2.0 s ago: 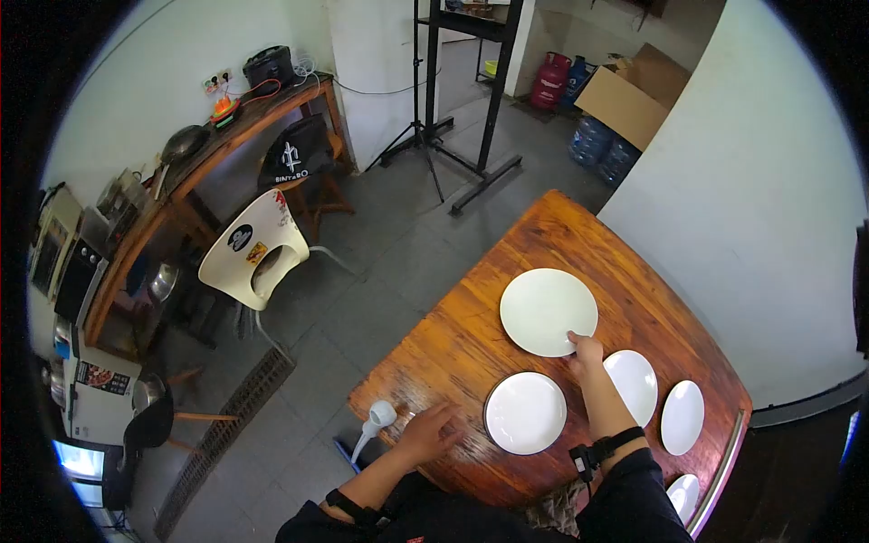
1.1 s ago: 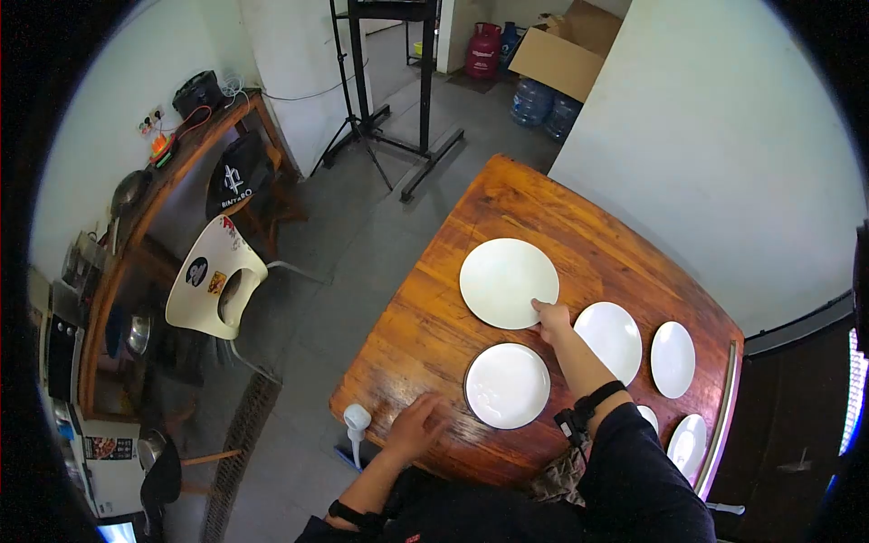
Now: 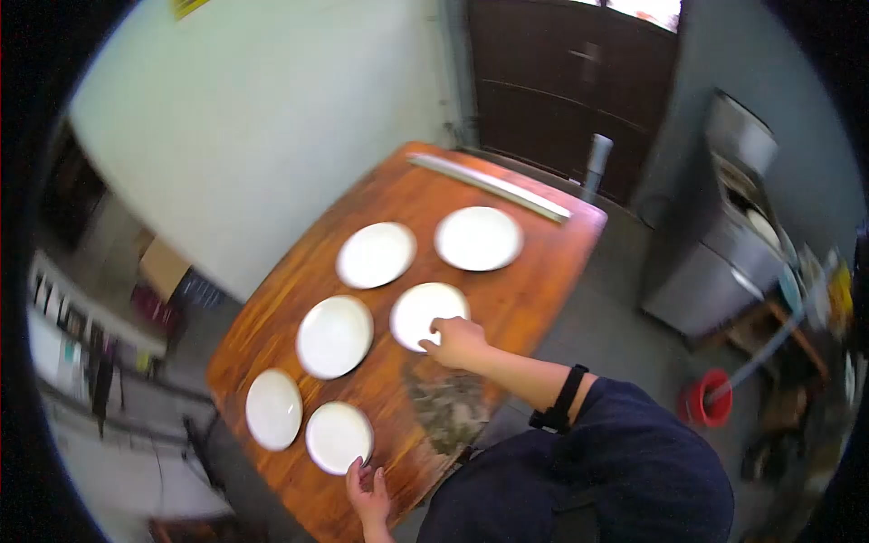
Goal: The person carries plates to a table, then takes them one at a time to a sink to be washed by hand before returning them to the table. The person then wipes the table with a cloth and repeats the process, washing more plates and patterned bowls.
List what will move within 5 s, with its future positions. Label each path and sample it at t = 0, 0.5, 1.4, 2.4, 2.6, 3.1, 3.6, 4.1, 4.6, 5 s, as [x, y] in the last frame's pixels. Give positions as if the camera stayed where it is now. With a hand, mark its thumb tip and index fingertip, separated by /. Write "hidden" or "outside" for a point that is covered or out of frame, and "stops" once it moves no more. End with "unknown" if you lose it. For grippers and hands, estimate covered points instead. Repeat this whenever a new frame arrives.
white plate with dark rim: [763, 228] [763, 228] [763, 228] [763, 228] [763, 228] [763, 238] [762, 239] [766, 233] [774, 204] [748, 187]
left hand: [381, 473]/[362, 461] [599, 405]/[599, 385] [655, 315]/[648, 308] [740, 213]/[738, 201] [736, 202]/[735, 192] [720, 181]/[718, 173] [719, 181]/[717, 173] [718, 180]/[717, 172] [714, 174]/[712, 165] [705, 171]/[702, 162]
right hand: [428, 349]/[441, 339] [691, 489]/[691, 496] [711, 469]/[708, 476] [781, 239]/[784, 241] [777, 240]/[781, 241] [776, 247]/[778, 253] [778, 248]/[778, 255] [781, 240]/[782, 243] [790, 209]/[790, 210] [763, 186]/[763, 190]

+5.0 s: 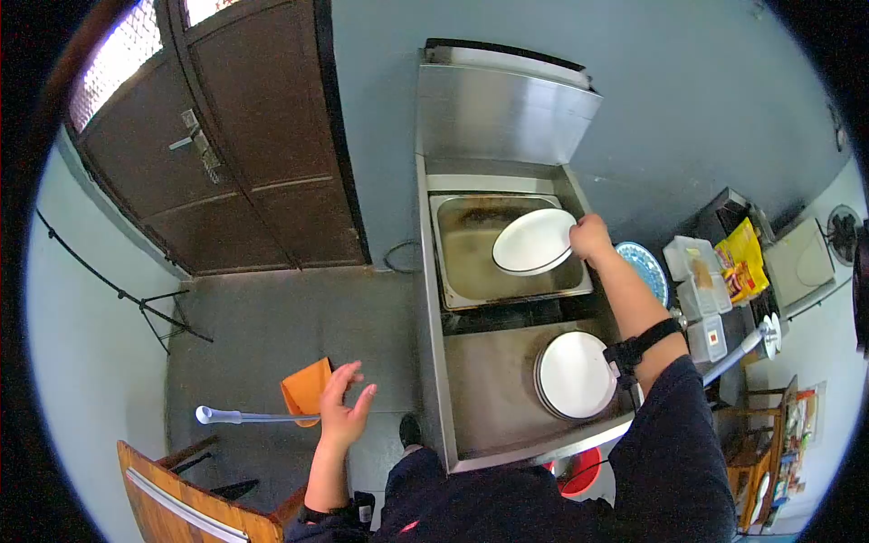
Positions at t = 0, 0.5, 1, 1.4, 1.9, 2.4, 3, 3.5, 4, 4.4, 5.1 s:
white plate with dark rim: [535, 242] [502, 252] [494, 259] [510, 259] [497, 246] [496, 257] [495, 263] [498, 259] [504, 229] [503, 224] [530, 209]
left hand: [372, 390]/[358, 366] [372, 384]/[357, 361] [372, 370]/[359, 347] [379, 275]/[378, 233] [494, 247]/[494, 226] [484, 248]/[490, 245] [478, 260]/[479, 254] [502, 250]/[501, 212] [427, 336]/[403, 294] [388, 391]/[361, 355] [389, 396]/[366, 359]
right hand: [574, 230]/[577, 231] [536, 253]/[535, 256] [529, 263]/[528, 267] [541, 249]/[542, 250] [520, 241]/[517, 242] [523, 259]/[518, 253] [527, 266]/[525, 264] [520, 265]/[516, 262] [544, 231]/[540, 226] [552, 232]/[546, 221] [583, 227]/[578, 215]

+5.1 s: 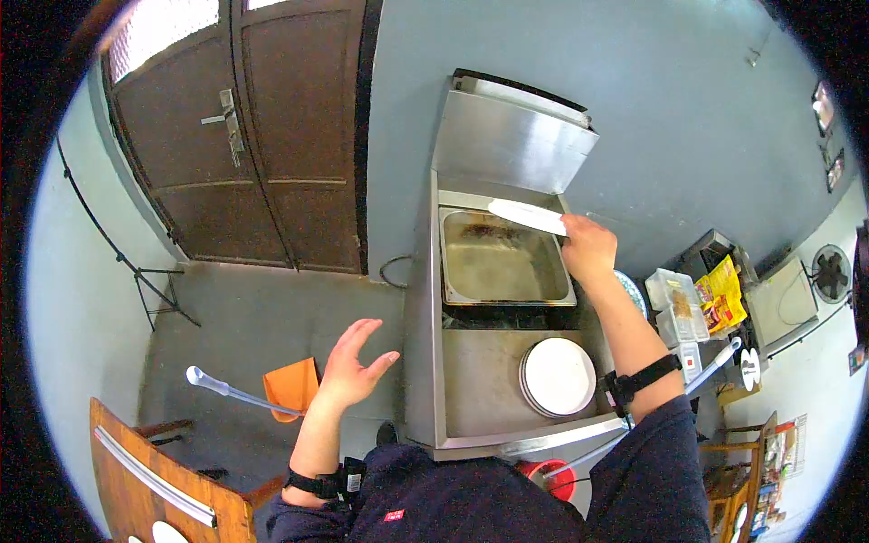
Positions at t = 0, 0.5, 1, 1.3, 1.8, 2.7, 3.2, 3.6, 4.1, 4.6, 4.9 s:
white plate with dark rim: [528, 217] [566, 231] [622, 364] [564, 458] outside hidden hidden hidden hidden hidden hidden
left hand: [394, 358]/[377, 323] [365, 363]/[351, 330] [404, 513]/[377, 487] outside unknown
right hand: [570, 234]/[567, 224] [584, 240]/[583, 244] [637, 381]/[626, 370] [591, 454]/[579, 444] outside unknown

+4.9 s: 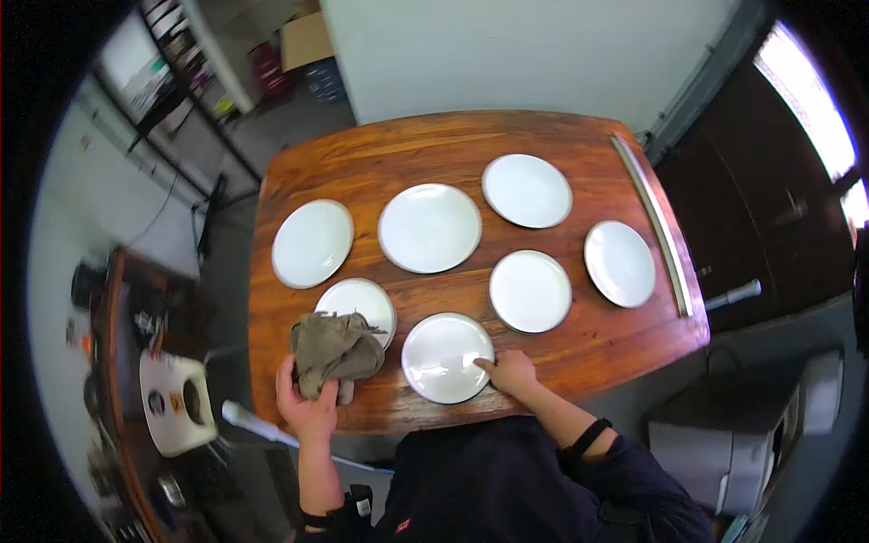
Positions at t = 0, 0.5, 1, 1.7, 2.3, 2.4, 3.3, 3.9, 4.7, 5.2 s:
olive-brown cloth: [335, 350] [515, 238] [612, 194] stops
left hand: [329, 379]/[298, 356] [549, 247]/[541, 207] [654, 191]/[644, 163] [563, 276]/[558, 255] [644, 392]/[648, 375] [668, 420]/[671, 405] [762, 431]/[766, 421] [786, 387]/[789, 379] stops
right hand: [478, 361]/[498, 367] [627, 373]/[622, 382] [696, 431]/[690, 438] [611, 502]/[605, 510] outside outside outside [759, 493]/[757, 496] [758, 494]/[754, 498] [765, 495]/[762, 497]

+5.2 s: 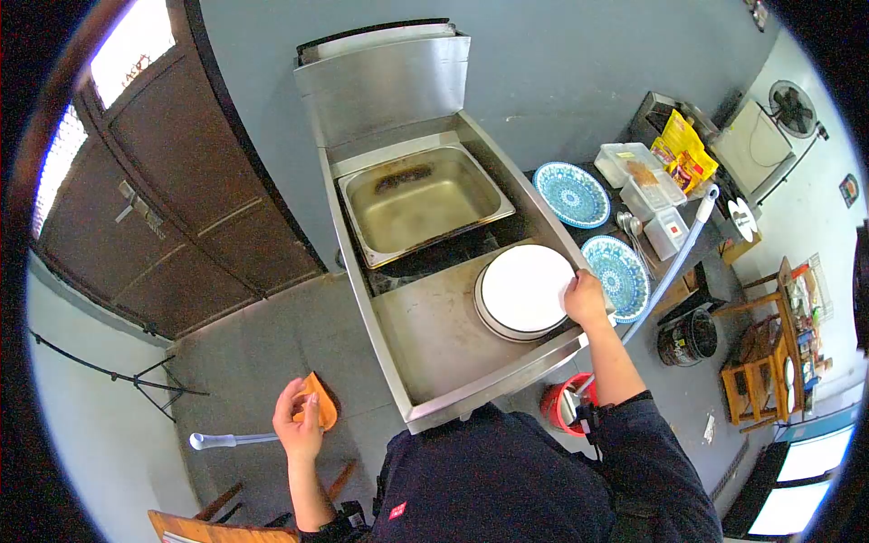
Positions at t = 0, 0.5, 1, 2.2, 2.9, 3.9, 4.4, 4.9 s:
white plate with dark rim: [528, 288] [520, 232] [442, 192] [431, 219] [396, 201] [424, 204] [424, 207] [425, 183]
left hand: [312, 397]/[299, 382] [301, 366]/[287, 348] [305, 315]/[291, 296] [298, 304]/[289, 288] [368, 207]/[364, 189] [401, 205]/[401, 200] [402, 197]/[393, 181] [301, 293]/[278, 268]
right hand: [574, 278]/[576, 279] [572, 217]/[572, 216] [473, 174]/[477, 175] [456, 209]/[458, 210] [422, 196]/[413, 189] [448, 203]/[445, 198] [447, 209]/[444, 204] [464, 176]/[457, 171]

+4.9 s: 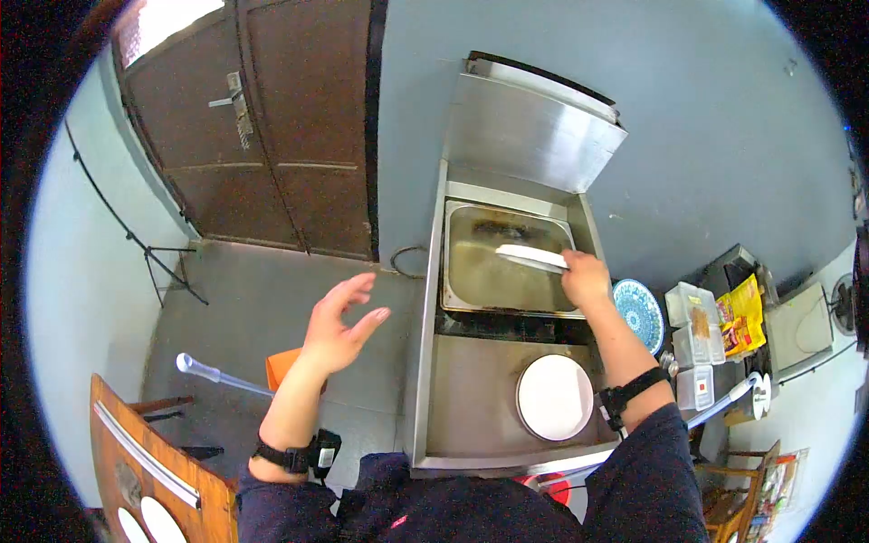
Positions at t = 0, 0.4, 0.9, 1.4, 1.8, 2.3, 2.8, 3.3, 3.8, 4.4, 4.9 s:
white plate with dark rim: [534, 258] [551, 248] [554, 251] [551, 252] [569, 255] outside hidden hidden hidden [110, 495] [104, 472]
left hand: [385, 314]/[372, 276] [311, 387]/[294, 354] [298, 408]/[282, 377] [289, 413]/[274, 385] [300, 411]/[289, 382] unknown
right hand: [569, 270]/[565, 261] [593, 268]/[588, 255] [598, 274]/[593, 260] [594, 277]/[594, 266] [582, 275]/[587, 278] unknown

